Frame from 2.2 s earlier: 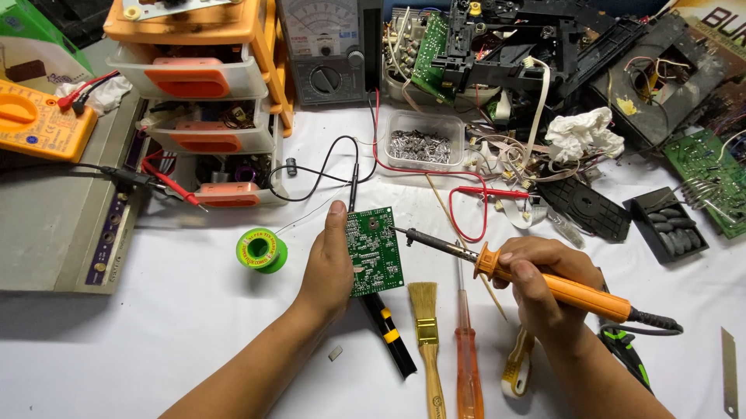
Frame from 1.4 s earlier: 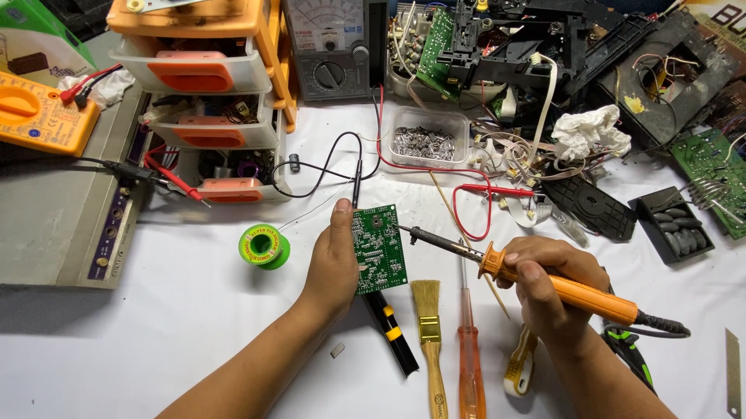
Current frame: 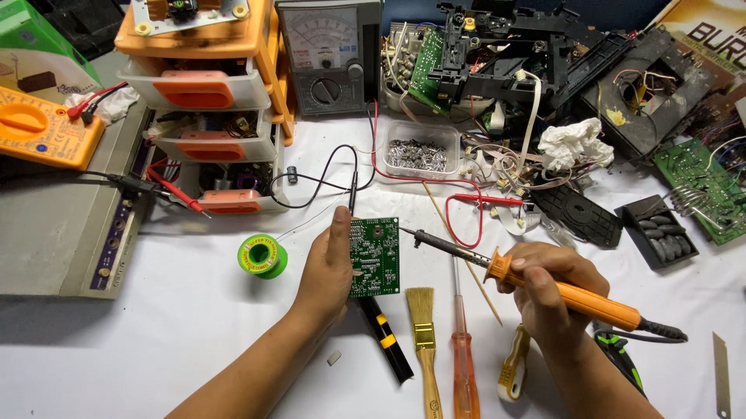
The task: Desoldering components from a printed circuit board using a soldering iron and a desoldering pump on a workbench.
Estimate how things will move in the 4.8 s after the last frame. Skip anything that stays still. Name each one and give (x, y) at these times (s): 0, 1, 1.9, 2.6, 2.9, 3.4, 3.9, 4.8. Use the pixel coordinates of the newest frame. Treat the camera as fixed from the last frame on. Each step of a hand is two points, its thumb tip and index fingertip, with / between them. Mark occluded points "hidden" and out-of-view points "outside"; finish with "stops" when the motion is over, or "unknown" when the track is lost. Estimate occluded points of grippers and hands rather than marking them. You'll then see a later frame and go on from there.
orange-handled soldering iron: (532, 282) (562, 271) (530, 279) (526, 278) stops
left hand: (340, 210)/(343, 251) (394, 252)/(375, 233) (401, 259)/(383, 246) stops
right hand: (532, 267)/(519, 269) (569, 261)/(553, 264) (533, 267)/(517, 265) (528, 264)/(512, 265) (528, 264)/(514, 264) (525, 265)/(512, 265) stops

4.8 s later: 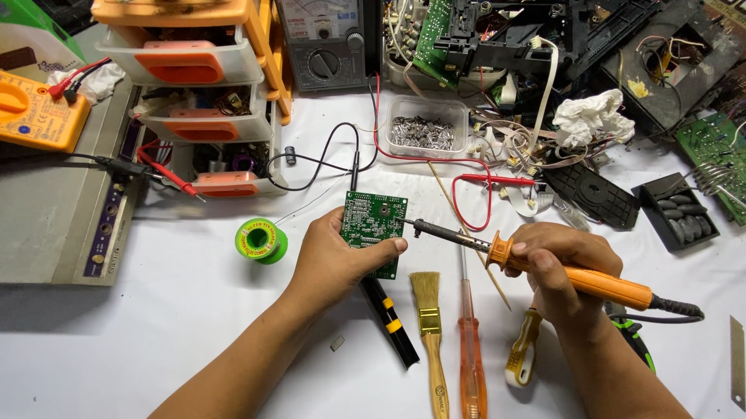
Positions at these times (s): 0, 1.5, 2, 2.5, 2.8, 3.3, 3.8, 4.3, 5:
right hand: (537, 252)/(521, 252) (555, 252)/(537, 251) (549, 253)/(529, 250) (538, 251)/(521, 249) (535, 255)/(521, 255) (537, 251)/(522, 255) (533, 253)/(516, 257) (534, 254)/(517, 255) (538, 244)/(519, 249)

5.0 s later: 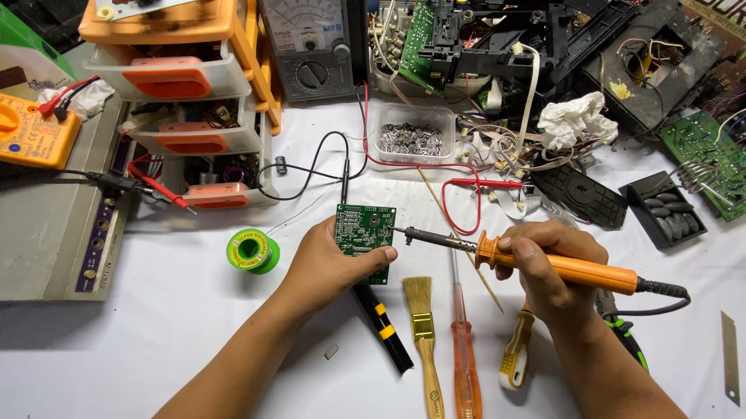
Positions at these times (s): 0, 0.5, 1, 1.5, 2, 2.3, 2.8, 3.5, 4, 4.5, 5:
left hand: (393, 257)/(375, 243) (391, 257)/(376, 242) (389, 254)/(372, 236) (391, 252)/(372, 228) (388, 254)/(372, 233) (390, 255)/(372, 234) (389, 253)/(373, 232) (389, 255)/(374, 234) (392, 253)/(370, 246) stops

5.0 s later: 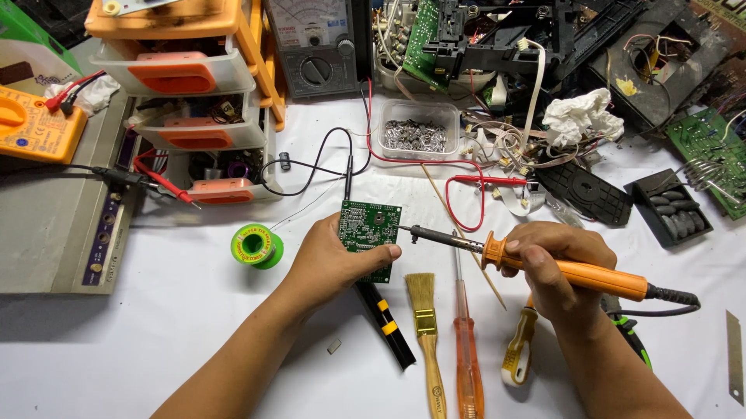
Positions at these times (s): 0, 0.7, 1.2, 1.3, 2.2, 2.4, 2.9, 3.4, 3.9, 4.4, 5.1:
small green circuit board: (367, 240) (367, 240) (368, 240) (367, 240) (369, 241) (368, 240) (384, 268) (394, 284) stops
orange-handled soldering iron: (530, 262) (529, 261) (529, 261) (530, 260) (531, 259) (536, 257) (600, 228) (599, 227) stops
left hand: (396, 249)/(376, 244) (396, 251)/(376, 245) (397, 250)/(377, 242) (397, 251)/(377, 242) (396, 254)/(378, 236) (398, 252)/(377, 235) (382, 253)/(386, 245) (391, 265)/(405, 257) (384, 264)/(404, 257) (374, 261)/(392, 272) (377, 266)/(387, 275)
right hand: (528, 248)/(515, 251) (526, 244)/(513, 249) (522, 242)/(514, 250) (524, 242)/(516, 250) (527, 243)/(516, 251) (536, 242)/(523, 250) (617, 213)/(595, 222) (615, 208)/(594, 220) stops

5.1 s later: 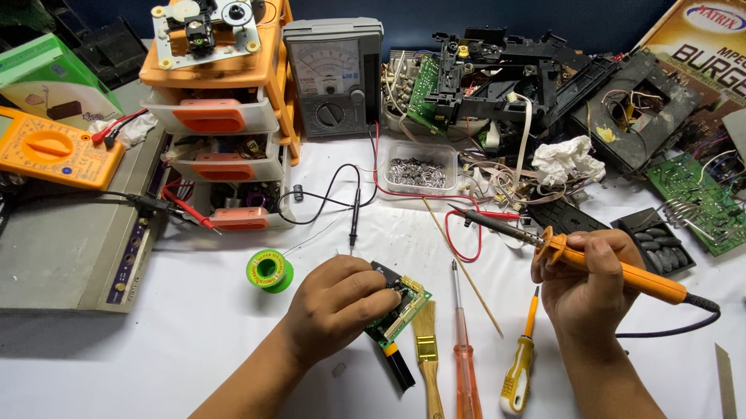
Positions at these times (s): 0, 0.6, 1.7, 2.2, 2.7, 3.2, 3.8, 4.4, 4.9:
small green circuit board: (394, 306) (403, 315) (395, 313) (394, 313) (396, 314) (396, 311) (359, 256) (367, 260) (372, 268)
orange-handled soldering iron: (578, 258) (577, 259) (577, 259) (576, 260) (576, 260) (574, 261) (569, 269) (542, 286) (534, 287)
left hand: (383, 288)/(392, 297) (396, 305)/(410, 297) (390, 304)/(402, 301) (376, 306)/(394, 300) (403, 301)/(401, 310) (395, 298)/(409, 299) (387, 262)/(372, 248) (393, 263)/(381, 247) (389, 270)/(385, 258)
right hand: (592, 242)/(575, 252) (593, 243)/(576, 252) (591, 243)/(576, 253) (591, 245)/(576, 253) (591, 243)/(575, 254) (589, 246)/(572, 255) (585, 254)/(569, 263) (552, 273)/(536, 277) (539, 274)/(527, 278)

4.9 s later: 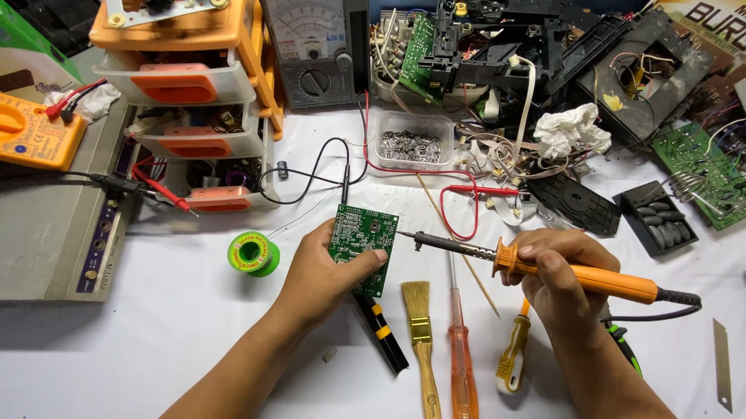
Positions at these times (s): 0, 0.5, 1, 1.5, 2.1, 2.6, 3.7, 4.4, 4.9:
small green circuit board: (362, 249) (366, 251) (365, 250) (366, 252) (359, 246) (294, 207) (322, 226) (306, 211) (330, 204)
orange-handled soldering iron: (536, 268) (530, 270) (529, 271) (529, 271) (548, 266) (584, 239) outside outside outside
left hand: (380, 251)/(377, 239) (383, 254)/(379, 243) (382, 254)/(378, 242) (382, 255)/(378, 246) (377, 251)/(363, 204) (321, 212)/(287, 194) (348, 234)/(319, 212) (316, 216)/(296, 183) (335, 214)/(317, 195)
right hand: (542, 254)/(528, 258) (532, 258)/(519, 259) (527, 256)/(515, 259) (526, 257)/(514, 259) (555, 253)/(541, 256) (603, 223)/(583, 229) outside outside outside

